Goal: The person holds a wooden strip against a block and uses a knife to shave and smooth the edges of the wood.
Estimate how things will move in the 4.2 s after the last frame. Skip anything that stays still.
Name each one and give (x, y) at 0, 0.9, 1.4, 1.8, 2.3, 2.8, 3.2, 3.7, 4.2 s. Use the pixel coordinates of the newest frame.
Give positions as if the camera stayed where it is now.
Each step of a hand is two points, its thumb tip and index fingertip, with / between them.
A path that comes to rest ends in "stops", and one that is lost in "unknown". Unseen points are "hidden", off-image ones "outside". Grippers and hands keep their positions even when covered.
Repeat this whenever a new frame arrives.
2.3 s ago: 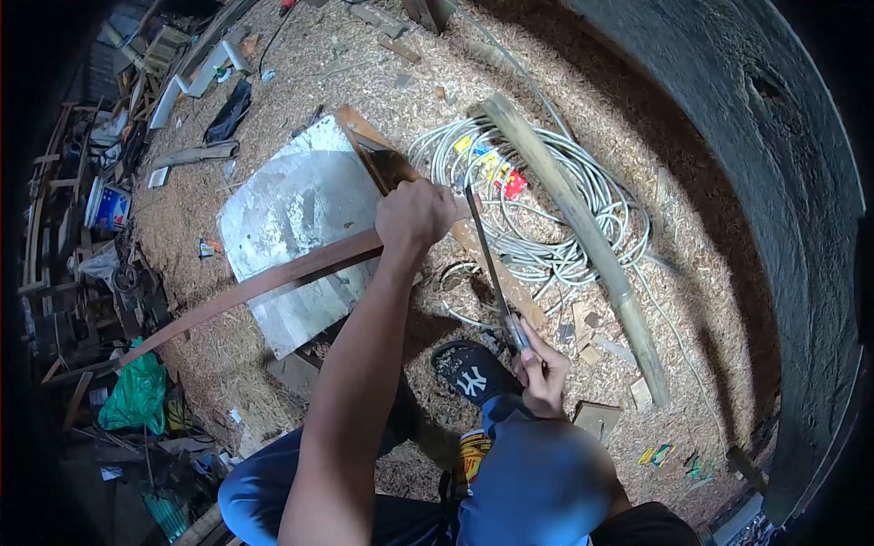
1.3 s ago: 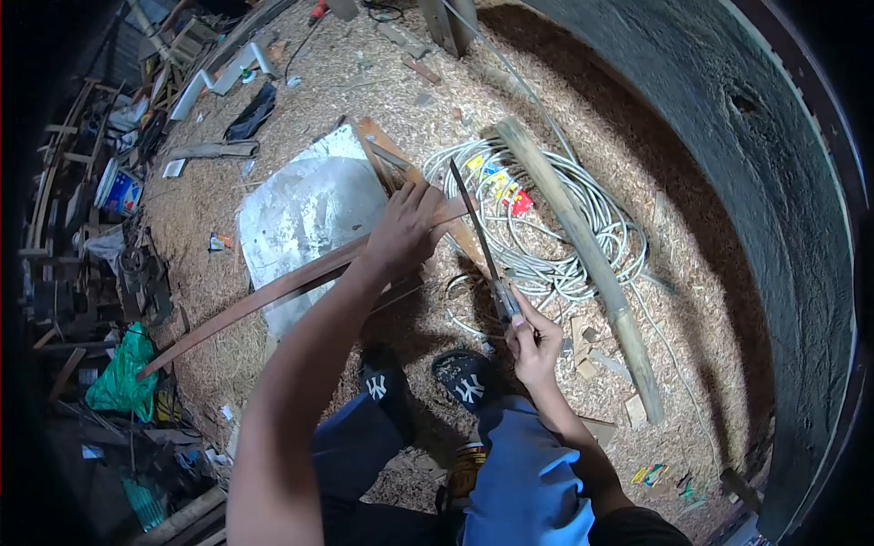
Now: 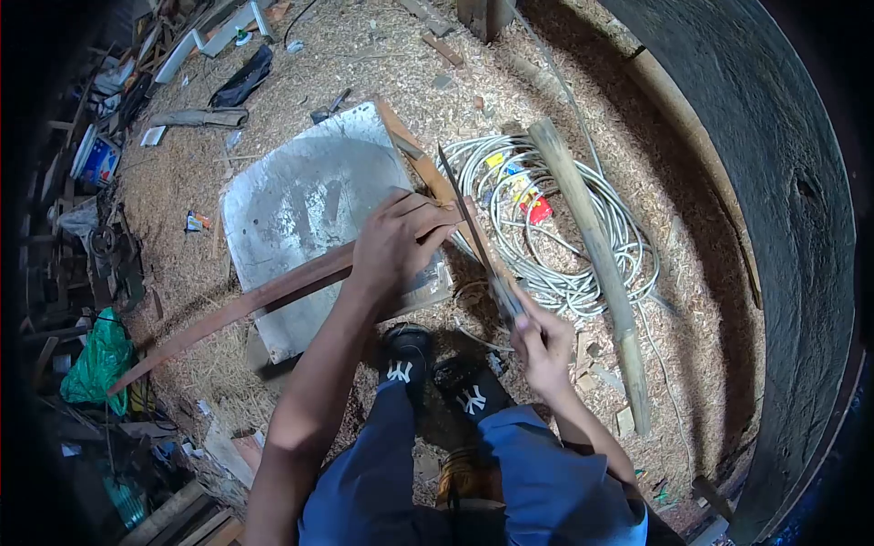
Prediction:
hand saw: (485, 257) (495, 282) (490, 262) (495, 288) (489, 272) (486, 262) (495, 290) (493, 281) (489, 270)
right hand: (519, 313)/(514, 283) (526, 327)/(522, 298) (523, 307)/(516, 277) (527, 341)/(523, 311) (522, 323)/(517, 294) (526, 315)/(514, 288) (557, 347)/(524, 317) (565, 339)/(520, 305) (556, 325)/(515, 293)

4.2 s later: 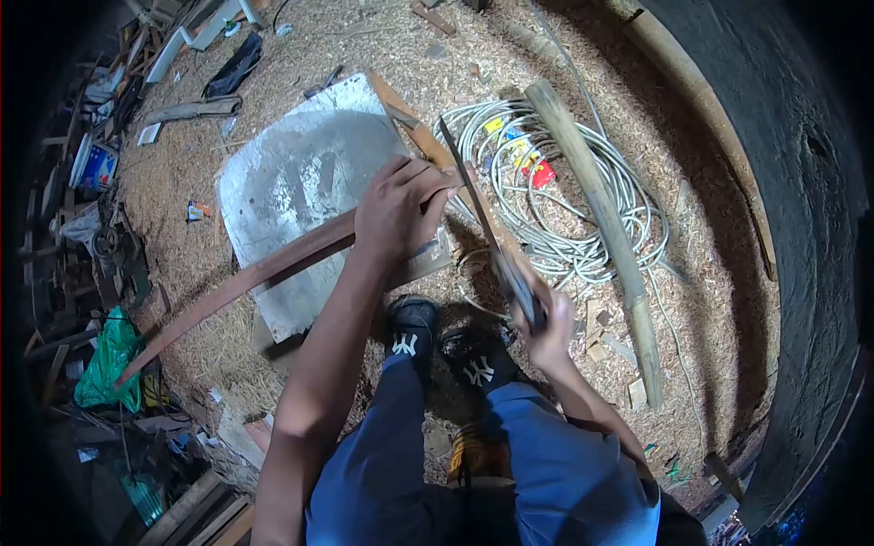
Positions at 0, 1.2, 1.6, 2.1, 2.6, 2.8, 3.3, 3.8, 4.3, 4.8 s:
hand saw: (488, 232) (490, 237) (480, 208) (480, 209) (484, 223) (496, 269) (496, 248) (491, 246) (488, 227) (485, 224)
right hand: (560, 288)/(517, 256) (548, 290)/(518, 257) (538, 246)/(506, 222) (540, 250)/(507, 228) (540, 266)/(510, 240) (552, 325)/(526, 292) (561, 297)/(527, 274) (552, 303)/(521, 270) (543, 276)/(516, 247) (535, 269)/(509, 239)

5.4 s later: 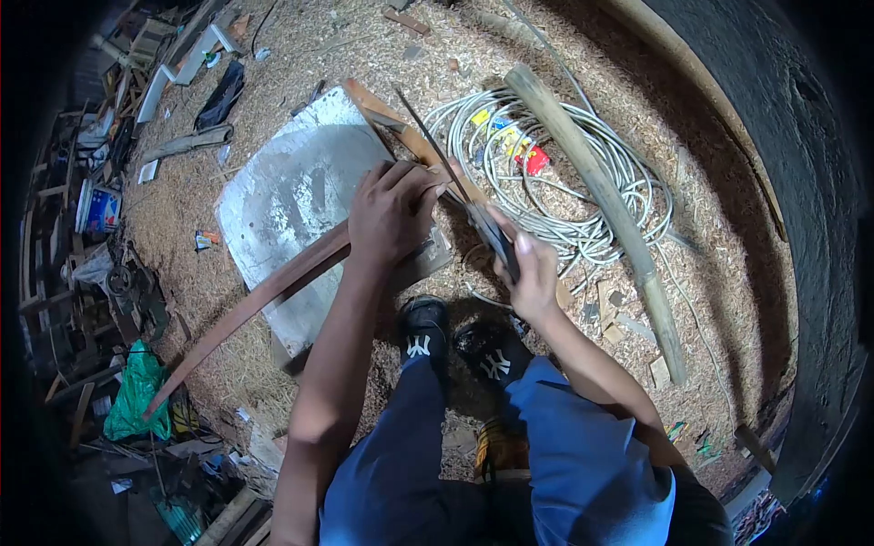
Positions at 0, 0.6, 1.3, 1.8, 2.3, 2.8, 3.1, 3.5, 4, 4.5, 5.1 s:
hand saw: (464, 197) (483, 237) (486, 242) (486, 242) (483, 223) (479, 215) (504, 264) (490, 243) (493, 249) (497, 256) (506, 270)
right hand: (523, 232)/(493, 210) (515, 282)/(514, 248) (517, 290)/(511, 259) (521, 293)/(516, 260) (546, 259)/(509, 230) (541, 252)/(502, 225) (569, 310)/(530, 275) (542, 287)/(515, 254) (546, 297)/(517, 266) (549, 301)/(523, 270) (563, 318)/(536, 287)

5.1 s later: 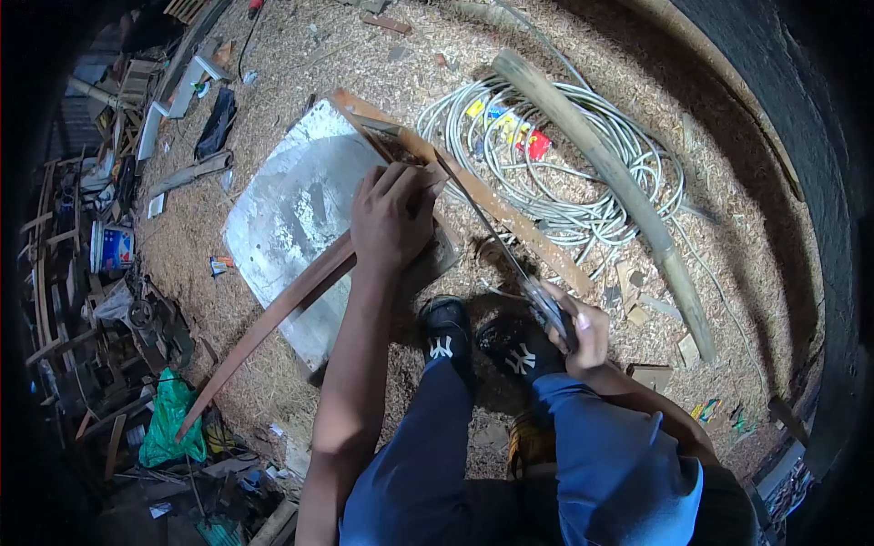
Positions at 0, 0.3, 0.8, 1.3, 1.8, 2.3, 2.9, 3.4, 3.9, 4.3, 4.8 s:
hand saw: (515, 263) (478, 210) (498, 241) (507, 254) (510, 257) (514, 262) (505, 256) (504, 252) (498, 244) (514, 260) (511, 260)
right hand: (579, 308)/(548, 278) (537, 242)/(508, 219) (568, 290)/(535, 262) (570, 303)/(541, 270) (574, 301)/(544, 270) (571, 308)/(543, 276) (568, 303)/(540, 271) (573, 295)/(539, 263) (559, 288)/(527, 254) (587, 319)/(547, 282) (585, 318)/(541, 276)

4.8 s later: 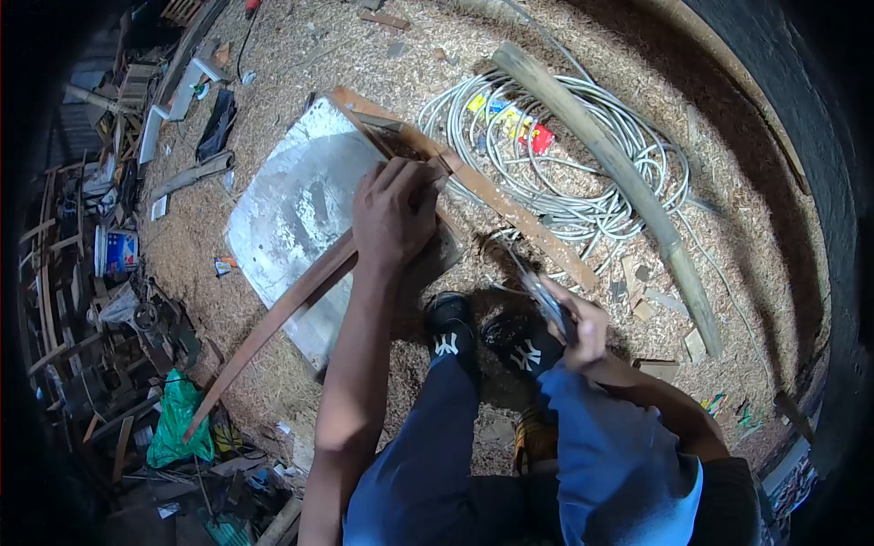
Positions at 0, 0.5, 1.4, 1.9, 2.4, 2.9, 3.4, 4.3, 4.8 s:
long reddish wooden strip: (314, 274) (315, 269) (314, 270) (314, 272) (314, 272) (315, 271) (315, 272) (331, 265) (324, 267)
hand saw: (515, 257) (517, 255) (520, 260) (511, 253) (509, 251) (507, 249) (502, 246) (515, 196) (529, 191)
left hand: (434, 184)/(427, 176) (436, 182)/(430, 175) (432, 183)/(426, 175) (435, 184)/(425, 179) (433, 183)/(424, 177) (434, 183)/(428, 175) (434, 180)/(429, 171) (436, 172)/(423, 165) (427, 159)/(420, 157)
right hand: (590, 315)/(545, 273) (590, 305)/(547, 266) (584, 314)/(547, 277) (580, 297)/(545, 264) (569, 290)/(537, 261) (567, 290)/(536, 256) (561, 290)/(534, 254) (600, 256)/(554, 226) (620, 258)/(568, 225)

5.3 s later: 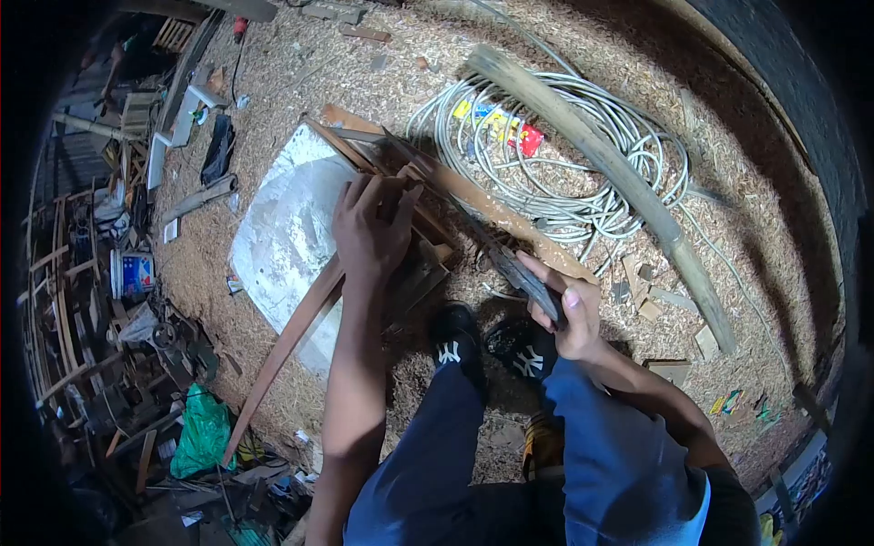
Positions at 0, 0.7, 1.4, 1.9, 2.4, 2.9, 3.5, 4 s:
long reddish wooden strip: (317, 293) (302, 309) (293, 327) (292, 324) stops
hand saw: (481, 235) (477, 238) (484, 236) (477, 239) (479, 244) (458, 225) (452, 212) (446, 206)
left hand: (411, 187)/(397, 184) (384, 180)/(376, 179) (370, 159)/(372, 182) (370, 163)/(373, 178) (373, 164)/(374, 173) (371, 165)/(373, 177) (378, 170)/(377, 182) (375, 170)/(377, 179)
right hand: (571, 282)/(525, 249) (530, 276)/(515, 251) (534, 270)/(521, 243) (530, 274)/(511, 247) (538, 283)/(517, 254) (513, 254)/(495, 228) (510, 239)/(486, 220) (502, 227)/(480, 209)

